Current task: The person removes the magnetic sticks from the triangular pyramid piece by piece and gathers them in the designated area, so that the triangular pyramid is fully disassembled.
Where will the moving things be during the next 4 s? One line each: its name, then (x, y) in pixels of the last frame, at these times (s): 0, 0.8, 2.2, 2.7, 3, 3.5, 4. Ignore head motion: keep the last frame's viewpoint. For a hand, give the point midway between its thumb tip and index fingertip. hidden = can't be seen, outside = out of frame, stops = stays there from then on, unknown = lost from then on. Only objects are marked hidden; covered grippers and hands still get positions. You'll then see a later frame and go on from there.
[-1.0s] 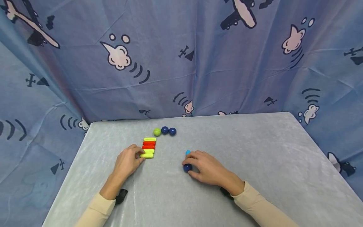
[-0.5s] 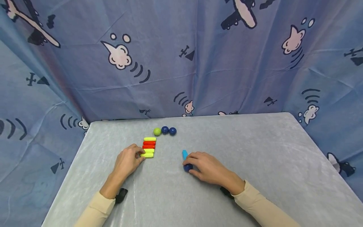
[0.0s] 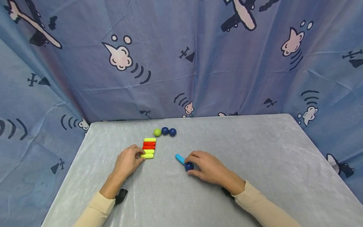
left hand: (151, 156) (152, 157) (168, 158) (186, 164) stops

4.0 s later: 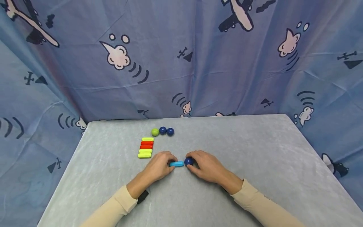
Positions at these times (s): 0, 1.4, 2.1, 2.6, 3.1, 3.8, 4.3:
light blue magnetic stick: (177, 164) (144, 162) stops
dark blue magnetic ball: (189, 162) (189, 162) (189, 162) (189, 162) (189, 162) (188, 162) (185, 150)
left hand: (183, 165) (149, 163) (147, 161) stops
right hand: (193, 161) (192, 161) (192, 161) (192, 162) (192, 162) (191, 161) (189, 151)

